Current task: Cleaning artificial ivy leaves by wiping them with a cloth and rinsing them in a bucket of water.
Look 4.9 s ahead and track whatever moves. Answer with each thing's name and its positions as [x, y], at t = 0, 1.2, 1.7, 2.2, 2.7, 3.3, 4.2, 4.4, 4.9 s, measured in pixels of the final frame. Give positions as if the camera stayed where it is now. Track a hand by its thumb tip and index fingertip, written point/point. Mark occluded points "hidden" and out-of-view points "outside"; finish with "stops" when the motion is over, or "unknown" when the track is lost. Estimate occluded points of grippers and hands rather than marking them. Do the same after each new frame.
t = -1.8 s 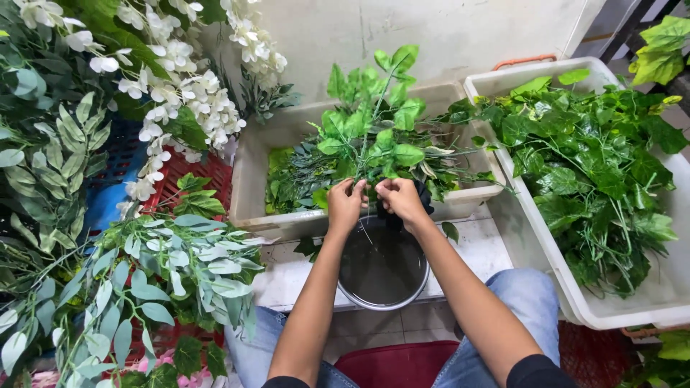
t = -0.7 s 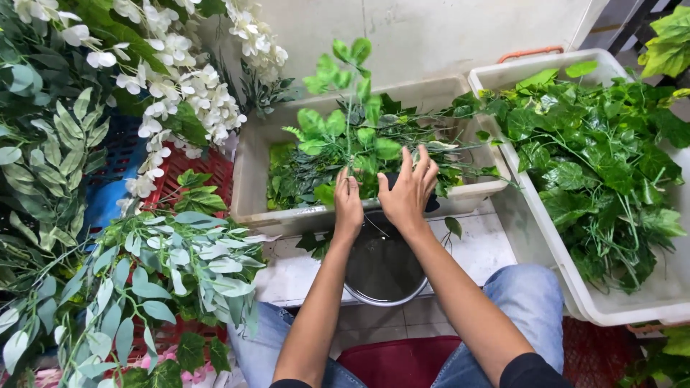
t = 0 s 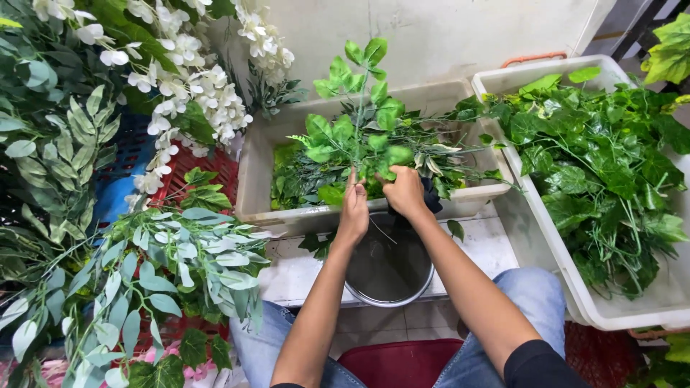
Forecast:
artificial sprig with rounded green leaves: [356, 121] [336, 111] [349, 118] [371, 138] [341, 160] [336, 166] [344, 168] [345, 169] [382, 172]
black cloth: [424, 198] [424, 198] [424, 198] [424, 198] [424, 198] [385, 127] [387, 164] [385, 169] [398, 175]
left hand: [356, 182]/[353, 165] [338, 172]/[364, 173] [362, 185]/[376, 206] [372, 207]/[369, 177] [361, 202]/[357, 171] [363, 217]/[344, 173] [373, 225]/[358, 168] [373, 229]/[362, 176] [386, 242]/[373, 189]
right hand: [379, 180]/[386, 179] [388, 154]/[405, 127] [359, 176]/[374, 186] [377, 191]/[381, 197] [387, 237]/[389, 235] [431, 169]/[432, 159] [403, 200]/[398, 188] [394, 211]/[386, 197] [392, 210]/[398, 196]

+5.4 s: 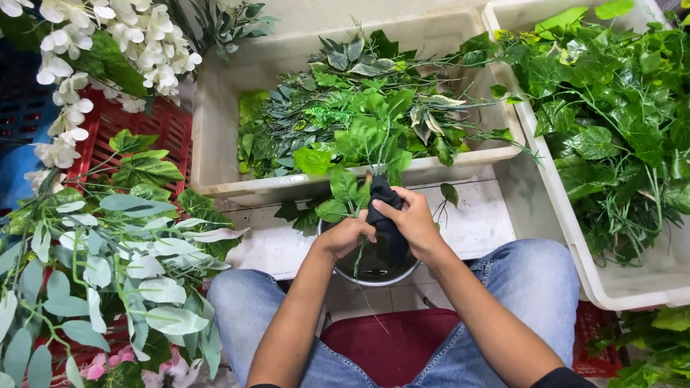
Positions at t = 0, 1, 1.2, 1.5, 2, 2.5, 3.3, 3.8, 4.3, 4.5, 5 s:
artificial sprig with rounded green leaves: [369, 156] [368, 164] [374, 162] [383, 154] [372, 169] [383, 184] [369, 164] [380, 164] [344, 179] [335, 183] [337, 182]
black cloth: [386, 213] [380, 209] [383, 211] [396, 195] [408, 186] [365, 177] [398, 188] [400, 188] [378, 203] [373, 208] [378, 190]
left hand: [375, 245]/[378, 223] [379, 242]/[387, 218] [377, 248]/[387, 231] [397, 228]/[385, 228] [364, 218]/[365, 169] [368, 231]/[364, 231] [385, 240]/[363, 172] [360, 210]/[361, 171] [366, 193]/[367, 173] [342, 186]/[351, 177] [340, 193]/[346, 189]
right hand: [375, 202]/[376, 195] [372, 207]/[390, 185] [375, 207]/[389, 187] [387, 197]/[405, 173] [411, 182]/[422, 150] [370, 191]/[366, 165] [374, 203]/[389, 186] [384, 207]/[392, 199] [362, 224]/[371, 225] [371, 198]/[373, 186] [385, 203]/[369, 190]

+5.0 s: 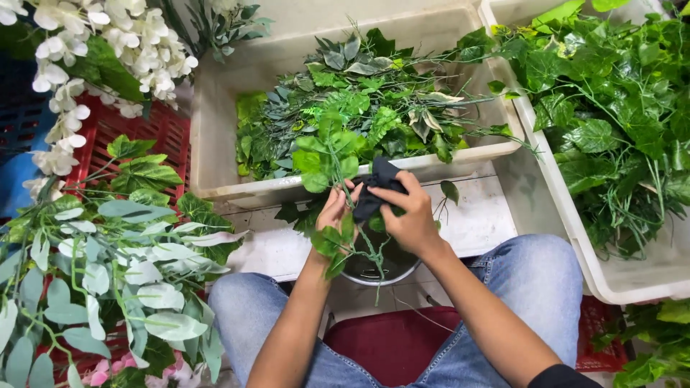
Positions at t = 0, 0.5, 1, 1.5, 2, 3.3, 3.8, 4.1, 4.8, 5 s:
artificial sprig with rounded green leaves: [336, 181] [345, 179] [378, 185] [369, 182] [360, 184] [346, 172] [385, 164] [359, 178] [349, 187] [345, 182]
black cloth: [377, 189] [382, 196] [365, 194] [385, 192] [373, 206] [378, 213] [378, 223] [363, 236] [429, 167] [385, 184]
left hand: [339, 193]/[346, 188] [349, 199]/[346, 185] [375, 211]/[369, 197] [373, 217]/[379, 204] [382, 219]/[375, 187] [355, 172]/[332, 148] [323, 186]/[328, 173] [367, 207]/[361, 171] [354, 200]/[351, 180] [362, 211]/[362, 196]
right hand: [384, 202]/[368, 189] [391, 203]/[387, 181] [365, 201]/[358, 184] [379, 196]/[387, 175] [371, 209]/[370, 194] [373, 227]/[378, 207] [397, 214]/[395, 187] [385, 216]/[382, 199] [426, 172]/[446, 146] [385, 213]/[356, 186]

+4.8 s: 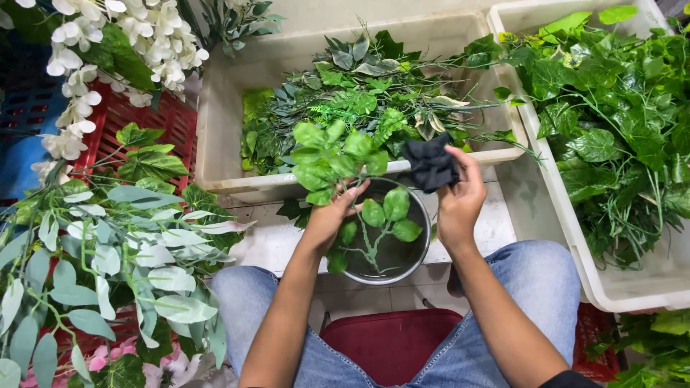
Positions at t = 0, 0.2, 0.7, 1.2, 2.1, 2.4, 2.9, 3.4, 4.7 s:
artificial sprig with rounded green leaves: [350, 183] [347, 179] [354, 183] [348, 177] [383, 125] [377, 123] [397, 120] [395, 121] [385, 130]
black cloth: [431, 164] [387, 181] [370, 183] [373, 185] [399, 176] [399, 178] [406, 174] [404, 171] [347, 188]
left hand: [355, 196]/[353, 177] [363, 208]/[363, 194] [375, 207]/[378, 192] [354, 199]/[359, 189] [363, 245]/[364, 197] [374, 201]/[374, 194] [348, 195]/[346, 184] [382, 213]/[371, 194] [350, 203]/[353, 203]
right hand: [428, 168]/[448, 143] [387, 209]/[358, 181] [379, 202]/[356, 189] [382, 190]/[369, 182] [393, 173]/[406, 153] [393, 175]/[404, 159] [402, 167]/[414, 152] [402, 168]/[410, 154] [355, 199]/[335, 189]

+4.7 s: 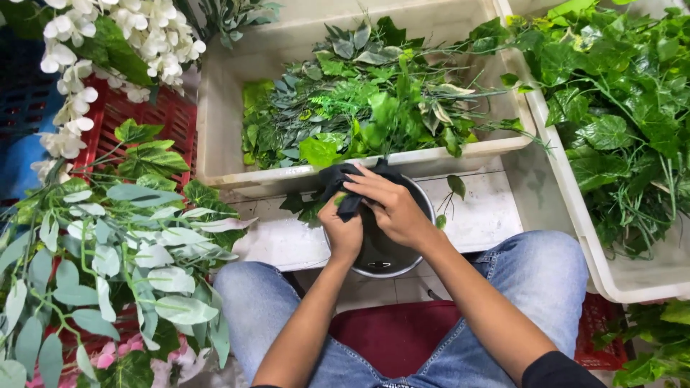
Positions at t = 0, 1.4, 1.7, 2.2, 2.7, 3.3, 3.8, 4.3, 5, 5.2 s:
artificial sprig with rounded green leaves: [394, 124] [349, 109] [344, 108] [326, 105] [332, 66] [622, 43] [647, 94] [614, 98] stops
black cloth: [354, 183] [389, 204] [399, 200] [392, 150] [389, 165] stops
left hand: [357, 199]/[361, 199] [315, 177]/[317, 174] [310, 176]/[311, 173] [307, 177]/[309, 174] [356, 127]/[354, 123] [595, 125]/[597, 109] [637, 173]/[663, 155] [613, 160]/[635, 132] [367, 156]/[375, 139] [376, 142]/[382, 132]
right hand: [363, 196]/[343, 185] [391, 204]/[376, 186] [401, 198]/[384, 172] [395, 169]/[394, 137] [383, 149]/[388, 144] [655, 119]/[664, 117] [654, 170]/[657, 162] [630, 147]/[640, 128] [408, 137]/[412, 129] [403, 138]/[407, 137]

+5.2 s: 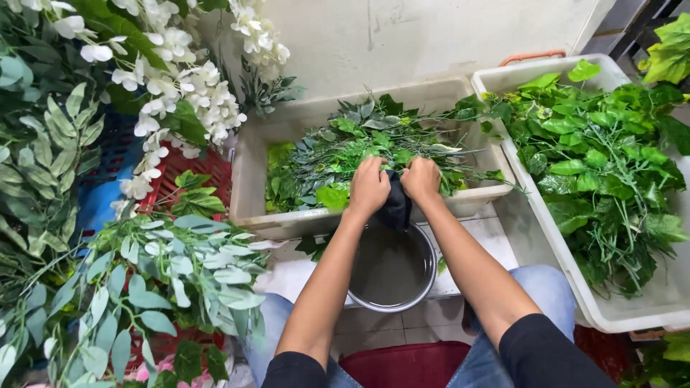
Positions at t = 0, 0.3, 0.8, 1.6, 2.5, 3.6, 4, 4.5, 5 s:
black cloth: [396, 199] [396, 199] [396, 199] [419, 156] [403, 183] [401, 197] [376, 217] [377, 227] [381, 229]
artificial sprig with jagged fern-like leaves: [372, 149] [388, 105] [342, 153] [335, 167] [334, 167] [344, 169] [347, 169] [358, 170] [369, 165]
left hand: [382, 173]/[387, 164] [379, 164]/[386, 164] [372, 192]/[353, 167] [368, 210]/[350, 173] [371, 216]/[352, 186] [378, 223]/[374, 197] [355, 210]/[375, 208] [350, 215]/[374, 232] [356, 216]/[366, 180]
right hand: [405, 172]/[409, 171] [416, 144]/[416, 139] [363, 216]/[364, 211] [429, 157]/[433, 149] [415, 166]/[416, 167] [408, 186]/[414, 179] [374, 228]/[377, 212] [372, 219]/[377, 215] [379, 216]/[382, 212]

